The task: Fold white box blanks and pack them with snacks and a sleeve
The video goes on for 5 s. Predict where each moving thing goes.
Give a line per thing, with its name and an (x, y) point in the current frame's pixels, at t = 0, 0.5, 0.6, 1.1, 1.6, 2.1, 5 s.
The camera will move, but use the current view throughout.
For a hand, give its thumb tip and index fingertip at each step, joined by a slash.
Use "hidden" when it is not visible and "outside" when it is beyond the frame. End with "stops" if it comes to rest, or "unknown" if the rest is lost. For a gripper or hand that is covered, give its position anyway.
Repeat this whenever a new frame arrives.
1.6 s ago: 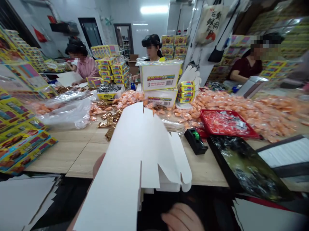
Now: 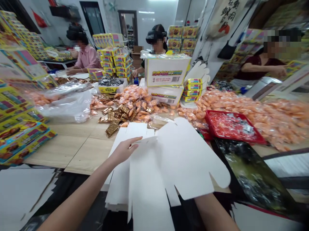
white box blank with colorful printed outside: (164, 167) (162, 164) (164, 163) (169, 161) (158, 158) (156, 157) (149, 149)
left hand: (138, 142)/(140, 139) (141, 144)/(143, 141) (143, 142)/(144, 140) (143, 137)/(143, 136) (138, 175)/(140, 173) (136, 180)/(140, 178) (145, 172)/(144, 165)

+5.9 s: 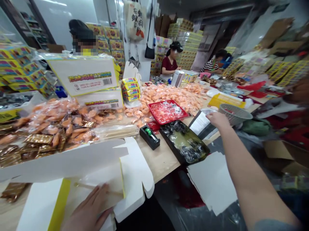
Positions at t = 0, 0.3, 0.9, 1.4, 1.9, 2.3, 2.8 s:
white box blank with colorful printed outside: (94, 183) (92, 188) (101, 184) (99, 186) (102, 188) stops
foil tray: (209, 114) (217, 101) (90, 192) (91, 194) (88, 197) stops
gold snack packet: (14, 191) (14, 191) (14, 191) (14, 191) (9, 183) outside outside
left hand: (108, 206)/(106, 186) (109, 209)/(109, 183) (76, 223)/(90, 214) outside/(96, 208) (19, 184)/(14, 176) (11, 167)/(11, 165) (11, 168)/(3, 170)

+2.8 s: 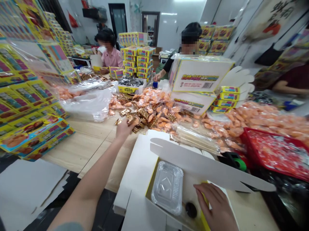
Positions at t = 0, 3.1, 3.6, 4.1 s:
white box blank with colorful printed outside: (183, 189) (177, 178) stops
gold snack packet: (127, 121) (153, 182) stops
wrapped orange snack: hidden hidden (237, 134) outside
left hand: (133, 124)/(130, 123) (174, 124)/(169, 116) (166, 118)/(161, 111) unknown
right hand: (200, 193)/(196, 188) (201, 121)/(195, 119) (238, 131)/(235, 131) outside

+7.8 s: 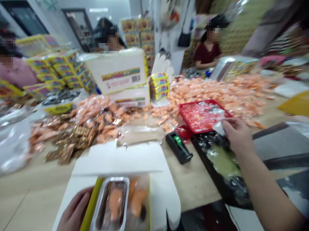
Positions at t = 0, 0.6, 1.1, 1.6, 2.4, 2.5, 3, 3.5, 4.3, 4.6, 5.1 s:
white box blank with colorful printed outside: hidden (121, 191) (113, 200) (117, 202) outside outside (117, 194) (111, 197) (109, 199) (110, 197) (109, 209)
foil tray: (111, 204) (114, 199) (101, 213) (103, 212) hidden hidden hidden hidden hidden hidden hidden
small silvery sachet: (220, 127) (135, 203) (137, 197) (136, 200) hidden hidden hidden hidden hidden hidden hidden
right hand: (220, 125)/(220, 124) (130, 206)/(127, 196) (157, 180)/(164, 169) (140, 198)/(146, 182) outside/(141, 220) outside/(139, 216) (153, 180)/(151, 154) (141, 165)/(132, 167) (135, 201)/(131, 186) (133, 203)/(128, 188) (138, 191)/(140, 177)

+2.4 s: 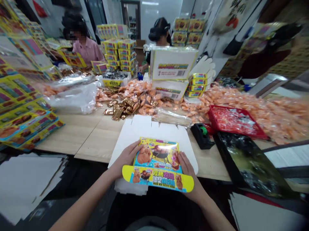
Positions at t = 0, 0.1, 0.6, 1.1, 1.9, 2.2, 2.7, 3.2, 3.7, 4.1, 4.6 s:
white box blank with colorful printed outside: (158, 162) (161, 159) (162, 143) (161, 141) (163, 140) (162, 140) (163, 144) (160, 143) (162, 146) (161, 145) (165, 144)
left hand: (140, 164)/(144, 147) (143, 160)/(146, 145) (153, 145)/(145, 136) (150, 144)/(144, 135) (140, 124)/(140, 128) (139, 124)/(140, 123) (143, 153)/(146, 141) (169, 145)/(182, 136) (169, 145)/(183, 139) (170, 146)/(183, 139) (167, 150)/(177, 147)
right hand: (175, 177)/(180, 158) (178, 173)/(181, 154) (197, 136)/(193, 125) (188, 126)/(180, 127) (180, 146)/(181, 134) (178, 146)/(180, 135) (184, 140)/(182, 137) (197, 142)/(193, 137) (214, 137)/(213, 140) (215, 145)/(209, 147) (187, 146)/(190, 136)

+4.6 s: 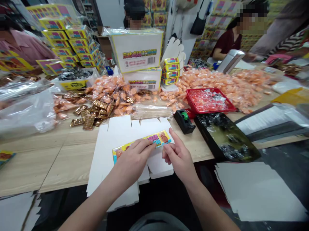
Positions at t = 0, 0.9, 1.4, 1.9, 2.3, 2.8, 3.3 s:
white box blank with colorful printed outside: (142, 148) (142, 148) (144, 147) (148, 139) (149, 137) (145, 140) (142, 141)
left hand: (146, 153)/(157, 146) (159, 144)/(156, 140) (148, 155)/(150, 133) (135, 148)/(144, 135) (135, 145)/(143, 133) (128, 154)/(134, 151) (128, 155)/(134, 147)
right hand: (165, 144)/(168, 129) (162, 148)/(167, 133) (168, 132)/(170, 126) (189, 120)/(192, 121) (193, 129)/(193, 130) (144, 149)/(148, 135) (137, 148)/(149, 134)

